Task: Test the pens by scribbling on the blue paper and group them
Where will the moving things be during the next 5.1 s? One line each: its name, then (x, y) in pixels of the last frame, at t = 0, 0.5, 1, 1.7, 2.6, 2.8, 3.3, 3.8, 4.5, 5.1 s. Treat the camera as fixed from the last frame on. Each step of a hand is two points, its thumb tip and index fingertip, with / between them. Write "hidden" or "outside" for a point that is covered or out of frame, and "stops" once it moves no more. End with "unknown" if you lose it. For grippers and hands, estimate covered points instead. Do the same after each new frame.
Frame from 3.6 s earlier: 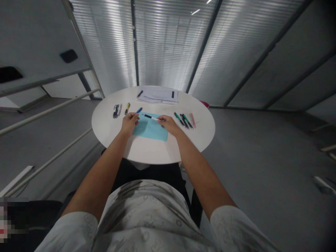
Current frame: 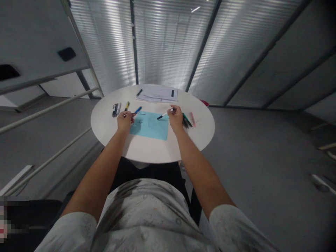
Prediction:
white pen with black grip: (165, 114) (167, 112) (163, 116) (158, 119) stops
thin pen refill: (139, 114) (139, 113) (139, 114) (145, 119) (149, 115) (153, 114) (149, 119) stops
left hand: (132, 110)/(130, 113) (132, 112)/(130, 113) (131, 112)/(130, 113) (141, 115)/(139, 117) (135, 114)/(134, 115) (138, 116)/(137, 116) (138, 121)/(138, 119) (137, 121)/(138, 118) (132, 119)/(134, 116) (133, 119)/(135, 117)
right hand: (167, 110)/(168, 106) (169, 111)/(171, 109) (166, 118)/(164, 117) (157, 122)/(155, 120) (159, 119)/(157, 120) (160, 118)/(159, 120) (158, 121)/(158, 122) (157, 123)/(157, 123) (169, 118)/(166, 118) (168, 119)/(166, 120)

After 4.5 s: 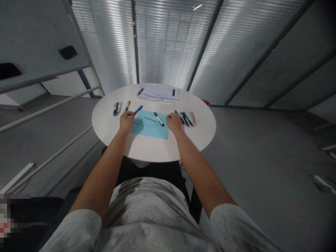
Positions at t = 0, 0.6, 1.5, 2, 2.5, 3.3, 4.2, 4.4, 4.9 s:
white pen with black grip: (159, 119) (159, 119) (159, 118) (166, 110) (167, 109) (157, 122) (169, 112) (159, 117) (157, 121)
right hand: (170, 117)/(167, 118) (169, 118)/(167, 119) (160, 120)/(158, 117) (169, 114)/(165, 110) (166, 110)/(164, 112) (157, 122)/(154, 121) (169, 115)/(166, 111) (159, 119)/(155, 114) (157, 123)/(155, 120)

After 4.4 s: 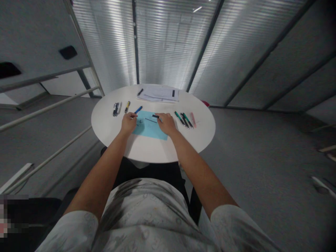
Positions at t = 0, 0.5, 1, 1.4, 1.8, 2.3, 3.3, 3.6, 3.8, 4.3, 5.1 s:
white pen with black grip: (159, 118) (157, 122) (161, 118) (158, 120) (157, 120) (155, 119) (153, 120) (152, 121) (153, 121) (157, 117) (157, 119)
left hand: (135, 120)/(137, 118) (135, 120)/(137, 118) (135, 119)/(137, 117) (149, 123)/(150, 122) (146, 120)/(148, 121) (145, 118)/(145, 118) (146, 119)/(146, 119) (146, 118)/(146, 120) (147, 119)/(146, 119) (144, 121)/(146, 119) (144, 122)/(146, 122)
right hand: (159, 119)/(155, 115) (157, 123)/(154, 120) (163, 120)/(158, 117) (153, 120)/(153, 119) (151, 121)/(151, 120) (153, 120)/(148, 114) (151, 122)/(147, 118) (151, 122)/(146, 119) (150, 122)/(146, 118) (155, 118)/(152, 113) (156, 120)/(156, 120)

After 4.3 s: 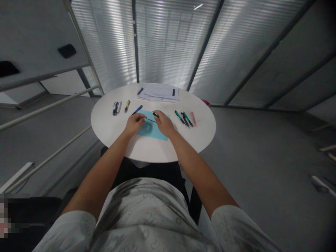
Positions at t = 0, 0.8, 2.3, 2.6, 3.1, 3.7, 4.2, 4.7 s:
white pen with black grip: (158, 116) (157, 118) (154, 121) (155, 118) (167, 112) (159, 117) stops
thin pen refill: (150, 120) (149, 118) (138, 112) (147, 113) hidden hidden hidden hidden
left hand: (144, 120)/(146, 118) (144, 121)/(146, 122) (141, 110)/(141, 116) (147, 118)/(146, 121) (141, 122)/(144, 121) (141, 122)/(143, 121) (141, 122)/(142, 121) (135, 123)/(138, 119)
right hand: (155, 117)/(152, 112) (156, 120)/(156, 120) (150, 120)/(148, 118) (152, 117)/(150, 116) (166, 108)/(162, 107) (154, 116)/(153, 116) (153, 117)/(150, 116) (152, 118)/(150, 118)

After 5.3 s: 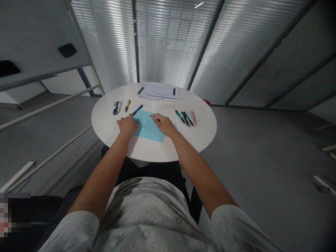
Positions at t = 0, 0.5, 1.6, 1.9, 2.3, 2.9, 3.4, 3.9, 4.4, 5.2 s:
left hand: (134, 121)/(133, 119) (136, 114)/(137, 111) (146, 115)/(144, 117) (147, 117)/(145, 119) (149, 119)/(147, 121) (148, 119)/(145, 121) (147, 121)/(146, 121) (145, 121)/(146, 119) (139, 122)/(140, 121) (148, 119)/(146, 119)

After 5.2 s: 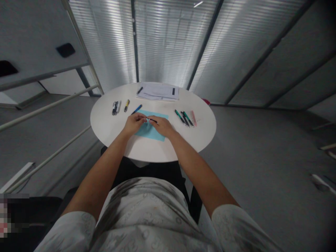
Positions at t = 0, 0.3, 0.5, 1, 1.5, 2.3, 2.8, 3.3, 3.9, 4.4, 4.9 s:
white pen with black grip: (154, 121) (153, 121) (153, 122) (154, 123) (154, 123) (152, 120) (152, 121) (151, 119) (150, 118) (150, 120) (150, 114)
left hand: (147, 119)/(146, 118) (147, 119)/(145, 120) (147, 120)/(146, 120) (148, 121)/(147, 124) (148, 122)/(147, 123) (146, 120)/(145, 120) (146, 119)/(144, 120) (144, 118)/(143, 119) (143, 116)/(140, 118) (142, 115)/(139, 116) (141, 113)/(138, 115)
right hand: (149, 121)/(145, 118) (149, 121)/(145, 119) (149, 122)/(147, 119) (149, 125)/(148, 123) (152, 125)/(151, 123) (151, 122)/(149, 121) (152, 123)/(151, 119) (154, 122)/(153, 119) (153, 119)/(154, 119) (156, 116)/(155, 117) (160, 107)/(159, 112)

